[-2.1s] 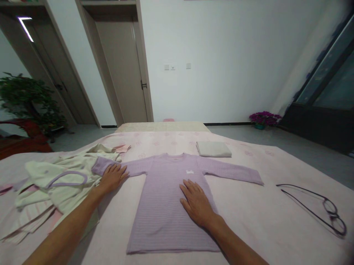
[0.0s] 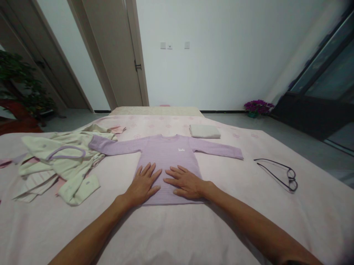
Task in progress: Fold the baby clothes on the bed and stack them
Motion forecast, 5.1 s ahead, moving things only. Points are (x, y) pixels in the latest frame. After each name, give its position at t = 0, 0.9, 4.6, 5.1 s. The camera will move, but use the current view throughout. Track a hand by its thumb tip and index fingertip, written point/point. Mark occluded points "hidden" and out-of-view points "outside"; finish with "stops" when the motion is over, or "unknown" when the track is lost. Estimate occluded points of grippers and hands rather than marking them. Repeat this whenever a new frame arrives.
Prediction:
folded off-white garment: (205, 132) (205, 132) (205, 123) (201, 126)
left hand: (158, 187)/(162, 172) (157, 189)/(162, 174) (163, 167)/(167, 159) (148, 139)/(150, 140)
right hand: (174, 194)/(164, 180) (195, 163)/(192, 159) (204, 121)/(203, 123) (193, 134)/(195, 135)

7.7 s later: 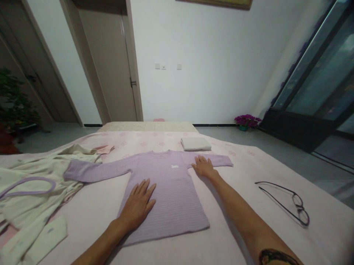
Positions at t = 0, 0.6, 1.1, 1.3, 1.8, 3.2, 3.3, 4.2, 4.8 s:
left hand: (154, 200)/(156, 186) (149, 207)/(152, 190) (143, 208)/(143, 191) (142, 205)/(141, 190) (140, 203)/(140, 189) (139, 203)/(140, 189) (136, 199)/(137, 186) (75, 168)/(71, 159) (152, 198)/(155, 183)
right hand: (193, 164)/(196, 157) (174, 180)/(178, 170) (177, 180)/(179, 171) (177, 179)/(178, 171) (177, 180)/(178, 172) (177, 179)/(177, 172) (177, 179)/(177, 172) (177, 180)/(177, 172) (159, 181)/(161, 177)

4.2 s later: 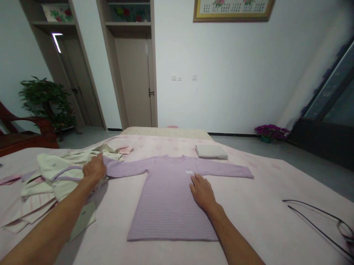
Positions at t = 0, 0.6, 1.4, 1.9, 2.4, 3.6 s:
lilac long-sleeved baby shirt: (173, 189) (175, 189) (175, 190) (181, 189) (186, 187) (182, 190)
left hand: (105, 162)/(102, 154) (168, 198)/(170, 184) (142, 217)/(141, 216) (163, 213)/(166, 198) (169, 219)/(176, 208) (166, 160)/(166, 157)
right hand: (192, 185)/(192, 177) (175, 183)/(176, 180) (173, 186)/(175, 177) (186, 141)/(183, 140) (195, 137)/(191, 135) (177, 210)/(169, 206)

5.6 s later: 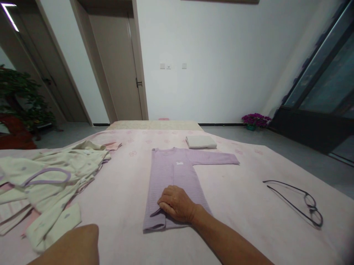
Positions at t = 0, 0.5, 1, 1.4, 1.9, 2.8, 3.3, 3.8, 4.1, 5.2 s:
right hand: (160, 206)/(161, 207) (160, 206)/(162, 207) (158, 219)/(160, 212) (160, 210)/(159, 207) (159, 213)/(159, 209) (158, 216)/(158, 214) (166, 199)/(164, 201) (165, 205)/(164, 208) (167, 208)/(164, 209) (179, 183)/(179, 172)

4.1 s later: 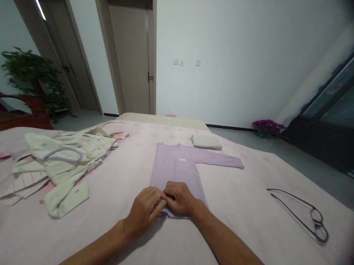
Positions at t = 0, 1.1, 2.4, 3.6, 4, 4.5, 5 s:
lilac long-sleeved baby shirt: (176, 174) (177, 175) (177, 175) (180, 176) (177, 177) (177, 176) (169, 175)
left hand: (163, 201)/(166, 202) (164, 206)/(169, 189) (162, 205)/(169, 190) (167, 171)/(171, 166) (162, 159)/(163, 159) (161, 143)/(161, 142) (154, 132)/(154, 133)
right hand: (167, 198)/(164, 199) (181, 177)/(182, 167) (211, 163)/(209, 159) (206, 145)/(207, 140) (197, 169)/(197, 163) (202, 195)/(196, 182) (178, 190)/(177, 188)

